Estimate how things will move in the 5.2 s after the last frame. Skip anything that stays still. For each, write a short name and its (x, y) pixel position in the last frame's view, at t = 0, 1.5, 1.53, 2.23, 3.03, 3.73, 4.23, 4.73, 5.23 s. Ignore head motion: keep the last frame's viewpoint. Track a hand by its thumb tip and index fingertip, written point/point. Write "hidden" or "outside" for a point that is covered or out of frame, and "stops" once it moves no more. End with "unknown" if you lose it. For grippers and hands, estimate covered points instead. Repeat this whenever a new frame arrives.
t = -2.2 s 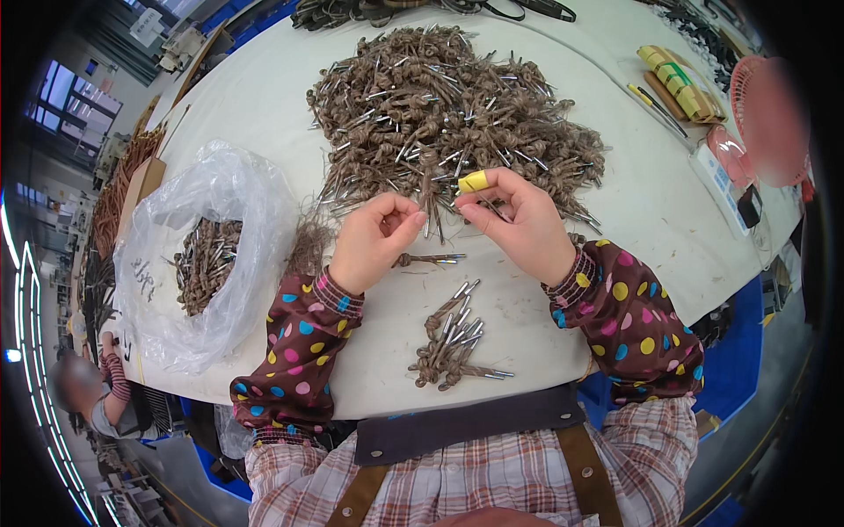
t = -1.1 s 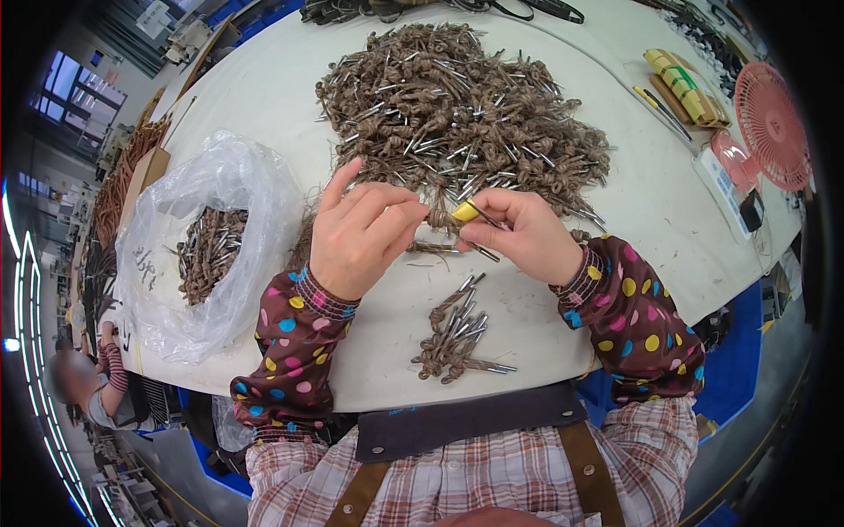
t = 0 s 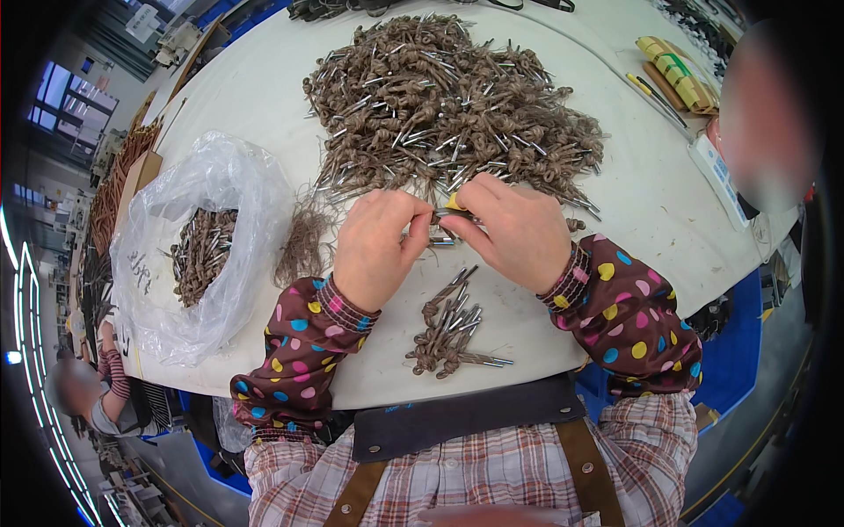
metal thread snips: (456, 213) (474, 222) (474, 222) (468, 225) (472, 225) (469, 217) (452, 212) (458, 214) (462, 217)
left hand: (421, 219)/(422, 211) (405, 209)/(400, 203) (403, 209)/(399, 202) (407, 209)/(414, 197) (406, 217)/(414, 192) (397, 201)/(398, 193) (403, 207)/(400, 198) (412, 217)/(410, 210) (400, 203)/(395, 196)
right hand: (451, 223)/(470, 209) (453, 229)/(455, 229) (453, 230)/(456, 229) (458, 236)/(458, 215) (461, 229)/(462, 219) (448, 227)/(445, 226) (444, 220)/(463, 196) (436, 215)/(452, 197) (447, 234)/(456, 206)

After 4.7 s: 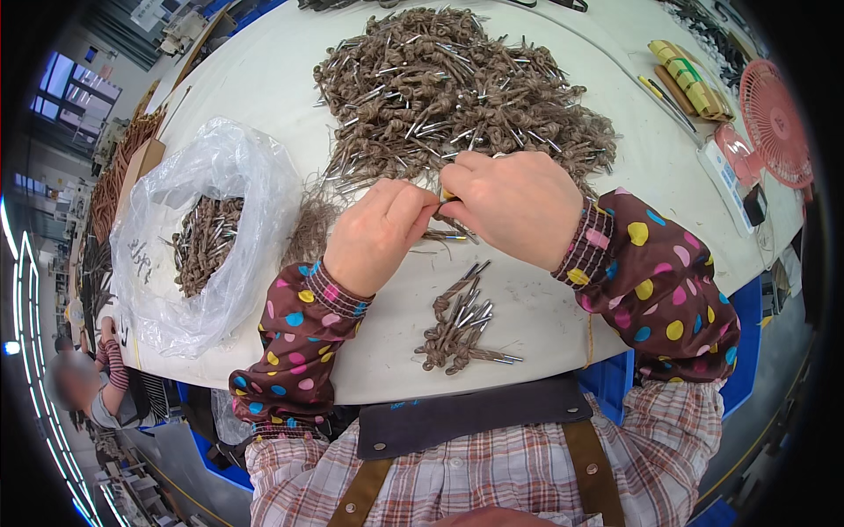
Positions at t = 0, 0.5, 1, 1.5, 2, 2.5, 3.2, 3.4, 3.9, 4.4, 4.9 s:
knotted brown cord with metal tips: (440, 215) (443, 212) (453, 215) (457, 197) (456, 211) (455, 209) (452, 212) (451, 211) (455, 202) (459, 204) (435, 181)
metal thread snips: (474, 208) (477, 210) (493, 213) (509, 189) (502, 194) (500, 194) (492, 207) (507, 194) (523, 175) (506, 192) (520, 166)
left hand: (427, 209)/(425, 202) (415, 195)/(410, 187) (367, 177)/(361, 148) (435, 214)/(439, 192) (448, 237)/(449, 206) (442, 227)/(446, 201) (434, 218)/(438, 207) (429, 205)/(428, 191) (432, 219)/(434, 199) (424, 211)/(430, 195) (410, 184)/(427, 186)
right hand: (452, 208)/(469, 190) (461, 227)/(471, 199) (497, 215)/(481, 198) (480, 207)/(485, 174) (475, 200)/(486, 194) (472, 202)/(487, 196) (463, 211)/(473, 197) (470, 201)/(474, 191) (497, 181)/(495, 143) (501, 210)/(483, 176) (490, 175)/(501, 133)

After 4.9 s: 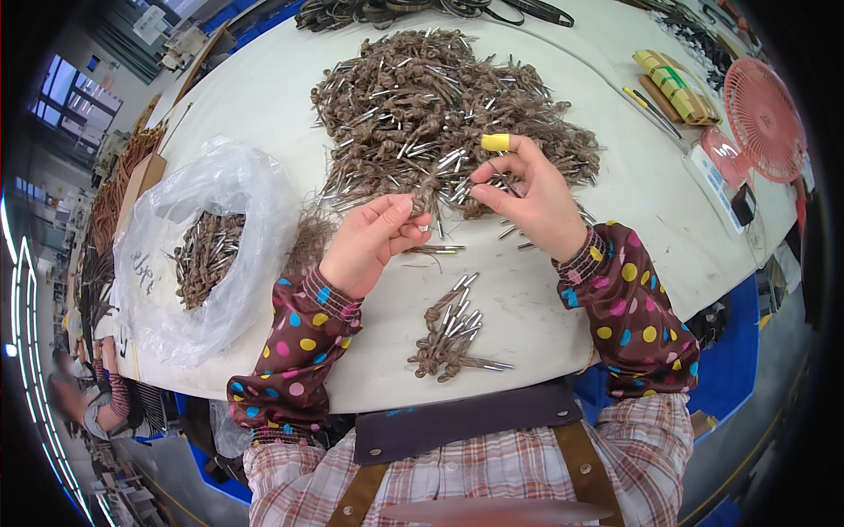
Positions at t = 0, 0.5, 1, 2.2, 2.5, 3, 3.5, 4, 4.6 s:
knotted brown cord with metal tips: (426, 198) (453, 219) (445, 222) (448, 231) (447, 228) (432, 226) (442, 235) (439, 235) (463, 235)
metal thread snips: (506, 182) (482, 203) (487, 198) (484, 198) (486, 213) (458, 235) (466, 240) (470, 231) (501, 188)
left hand: (403, 201)/(419, 203) (445, 242)/(446, 223) (430, 228)/(436, 223) (435, 236)/(432, 232) (434, 232)/(442, 233) (428, 228)/(426, 223) (440, 240)/(437, 236) (436, 239)/(433, 236) (387, 193)/(393, 191)
right hand: (477, 191)/(488, 151) (453, 213)/(460, 178) (453, 208)/(463, 185) (454, 213)/(454, 183) (457, 222)/(453, 176) (463, 244)/(478, 234) (462, 249)/(482, 240) (466, 236)/(481, 226) (467, 210)/(462, 202)

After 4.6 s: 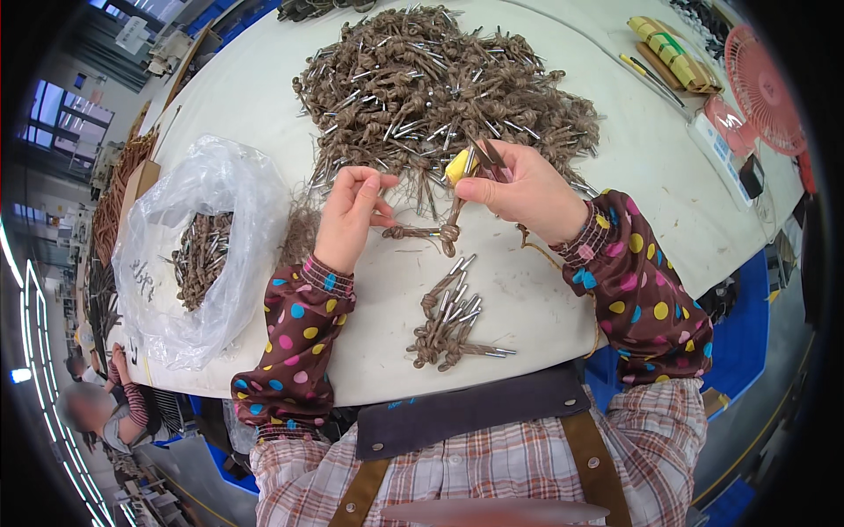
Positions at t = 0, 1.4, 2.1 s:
metal thread snips: (492, 163) (490, 183) (493, 166)
left hand: (375, 177)/(381, 175) (430, 232)/(444, 201) (336, 166)/(335, 167)
right hand: (455, 189)/(451, 181) (457, 207)/(448, 188) (466, 196)/(453, 186)

